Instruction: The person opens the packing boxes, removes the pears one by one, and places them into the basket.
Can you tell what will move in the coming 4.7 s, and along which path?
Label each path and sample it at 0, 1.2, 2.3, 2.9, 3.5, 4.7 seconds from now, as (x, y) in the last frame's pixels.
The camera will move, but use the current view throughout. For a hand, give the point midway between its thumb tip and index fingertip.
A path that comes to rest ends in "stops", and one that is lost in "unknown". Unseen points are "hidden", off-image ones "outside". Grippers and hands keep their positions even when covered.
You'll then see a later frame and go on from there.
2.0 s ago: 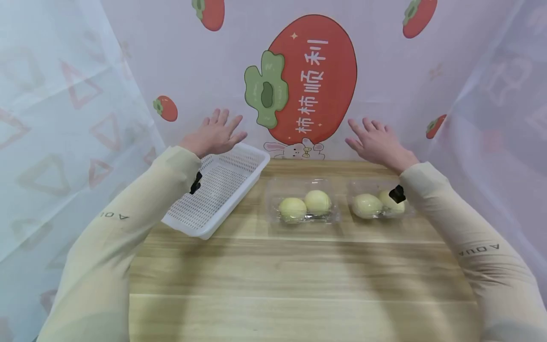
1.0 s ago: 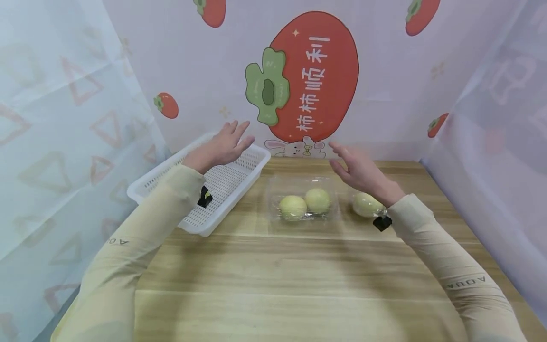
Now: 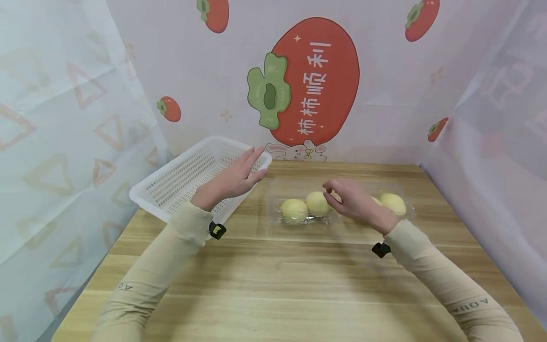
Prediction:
left hand: (260, 160) (280, 196) (273, 207) stops
right hand: (320, 194) (318, 221) (317, 223) (319, 222) (322, 223) (330, 221)

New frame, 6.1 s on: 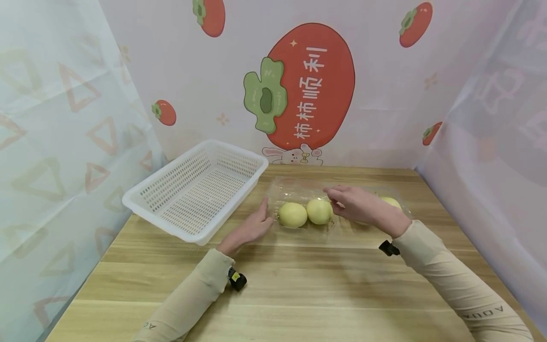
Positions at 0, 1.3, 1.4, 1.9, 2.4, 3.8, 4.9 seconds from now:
left hand: (265, 207) (266, 205) (266, 205) (267, 205) (267, 208) (267, 210) (272, 195)
right hand: (334, 206) (337, 179) (337, 176) (337, 162) (333, 151) (329, 163) (308, 176)

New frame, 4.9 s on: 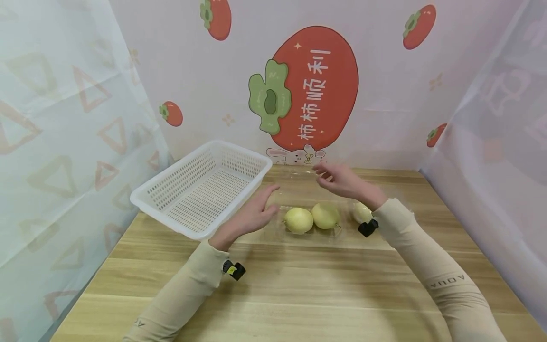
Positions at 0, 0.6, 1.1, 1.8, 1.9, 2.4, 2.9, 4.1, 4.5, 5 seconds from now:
yellow pear: (299, 220) (299, 220) (299, 220) (299, 220) (299, 220) (295, 220) (295, 218) (296, 218) (297, 215) (296, 207)
left hand: (275, 195) (265, 181) (235, 170) (190, 164) (186, 163) (168, 164) (159, 165) (158, 172) stops
right hand: (311, 176) (293, 202) (281, 213) (280, 216) (280, 216) (278, 217) (277, 221) (279, 221) (281, 218) (280, 210)

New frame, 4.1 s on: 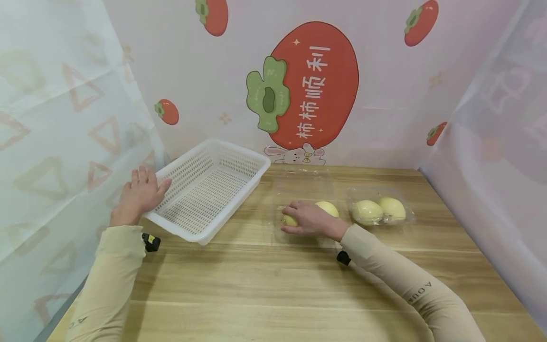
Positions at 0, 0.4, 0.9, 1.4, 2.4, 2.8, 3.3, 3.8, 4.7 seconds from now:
yellow pear: (295, 219) (296, 217) (296, 209) (288, 198) (260, 167) (248, 157) (233, 157) (223, 157) (235, 176)
right hand: (278, 222) (279, 219) (279, 211) (271, 200) (244, 169) (234, 161) (219, 159) (207, 158) (219, 175)

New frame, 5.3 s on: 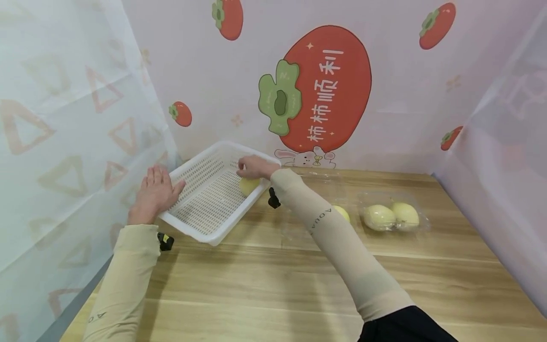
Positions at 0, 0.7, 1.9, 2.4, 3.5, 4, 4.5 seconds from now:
right hand: (234, 172) (247, 160) (278, 178) (302, 199) (315, 217) (316, 222) (318, 224)

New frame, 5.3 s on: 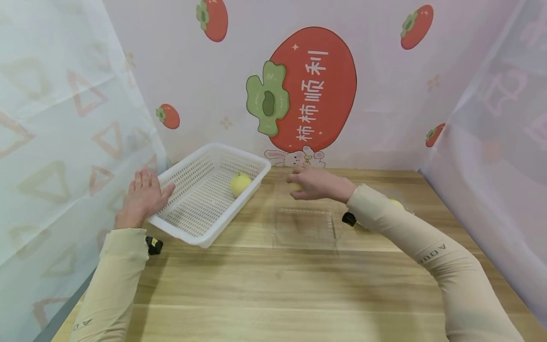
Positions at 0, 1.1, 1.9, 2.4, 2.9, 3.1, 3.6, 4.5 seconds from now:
yellow pear: (301, 186) (250, 164) (227, 155) (221, 157) (214, 163) (213, 167) (214, 175) (216, 184)
right hand: (285, 189) (235, 168) (210, 155) (203, 156) (196, 162) (195, 166) (197, 174) (200, 180)

